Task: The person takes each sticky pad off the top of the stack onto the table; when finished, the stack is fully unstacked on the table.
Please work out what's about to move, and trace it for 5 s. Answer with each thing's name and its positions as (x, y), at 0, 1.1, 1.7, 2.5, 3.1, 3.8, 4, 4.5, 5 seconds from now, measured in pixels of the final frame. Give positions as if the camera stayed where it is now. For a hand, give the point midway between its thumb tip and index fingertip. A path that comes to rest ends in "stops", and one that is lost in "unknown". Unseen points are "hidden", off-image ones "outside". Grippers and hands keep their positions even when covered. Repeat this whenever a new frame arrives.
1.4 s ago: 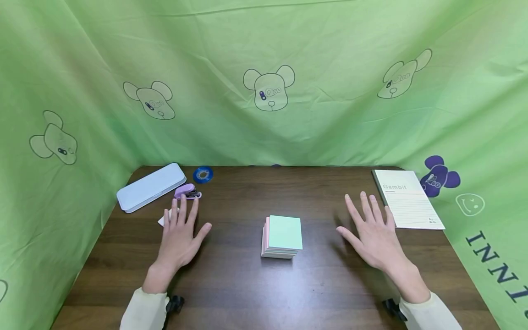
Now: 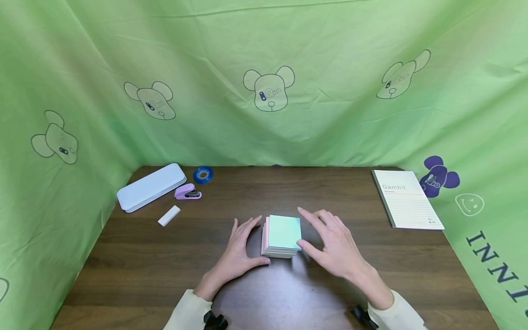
green sticky note pad: (285, 232) (285, 231) (289, 230) (306, 193) (306, 192) (304, 181) stops
right hand: (303, 227) (295, 236) (298, 234) (315, 197) (315, 194) (311, 181) (312, 182) (314, 187) (305, 215)

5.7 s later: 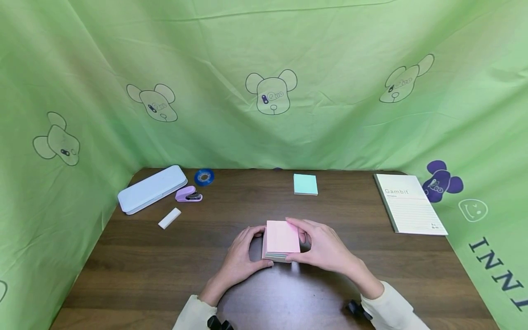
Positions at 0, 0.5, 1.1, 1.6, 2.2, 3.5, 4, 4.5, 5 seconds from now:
pink sticky note pad: (283, 237) (283, 237) (303, 213) (331, 198) (332, 191) (327, 185) stops
right hand: (290, 241) (290, 243) (310, 219) (339, 201) (339, 195) (336, 188) (340, 189) (322, 207) (297, 234)

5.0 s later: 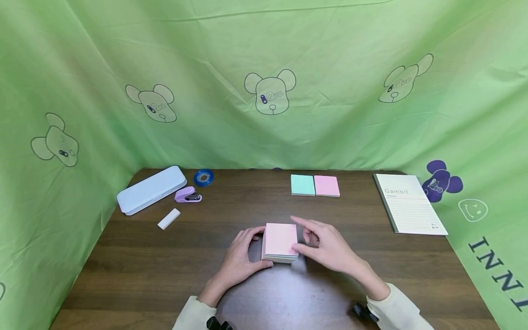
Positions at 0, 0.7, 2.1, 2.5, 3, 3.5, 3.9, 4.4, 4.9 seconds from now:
pink sticky note pad: (281, 238) (282, 239) (344, 199) (355, 201) (355, 194) (352, 187) stops
right hand: (296, 234) (292, 244) (354, 204) (366, 204) (364, 200) (360, 192) (361, 191) (358, 192) (335, 207)

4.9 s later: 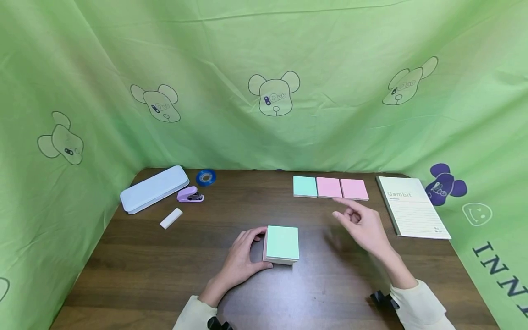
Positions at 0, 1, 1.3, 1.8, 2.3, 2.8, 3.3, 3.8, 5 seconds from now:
green sticky note pad: (283, 242) (283, 242) (283, 242) (290, 235) (311, 215) (308, 219) (307, 214) stops
right hand: (338, 209) (290, 246) (289, 248) (296, 240) (317, 219) (316, 220) (317, 217) (318, 214) (295, 238)

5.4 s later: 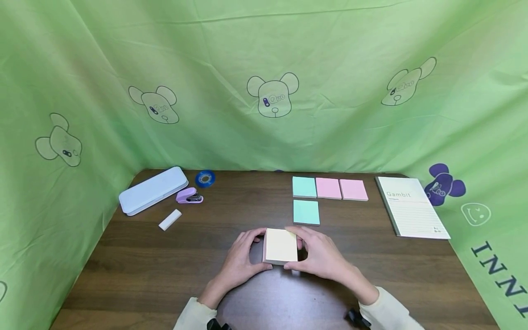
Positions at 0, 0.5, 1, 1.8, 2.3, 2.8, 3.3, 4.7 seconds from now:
pale yellow sticky note pad: (281, 245) (289, 237) (324, 218) (335, 216) stops
pink sticky note pad: hidden (280, 246) (280, 246) (280, 246) (280, 246) (280, 246) (280, 246) (322, 229)
right hand: (289, 250) (296, 242) (331, 223) (346, 220) (344, 216) (341, 214) (307, 234) (329, 234)

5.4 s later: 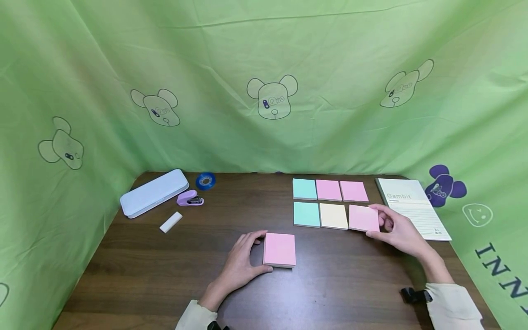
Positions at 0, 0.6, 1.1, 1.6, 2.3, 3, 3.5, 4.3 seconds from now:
pink sticky note pad: (280, 249) (280, 249) (280, 249) (280, 249) (280, 249) (280, 249) (304, 244) (310, 245)
right hand: (374, 222) (374, 223) (375, 219) (358, 219) (297, 248) (290, 254) (312, 250) (318, 250)

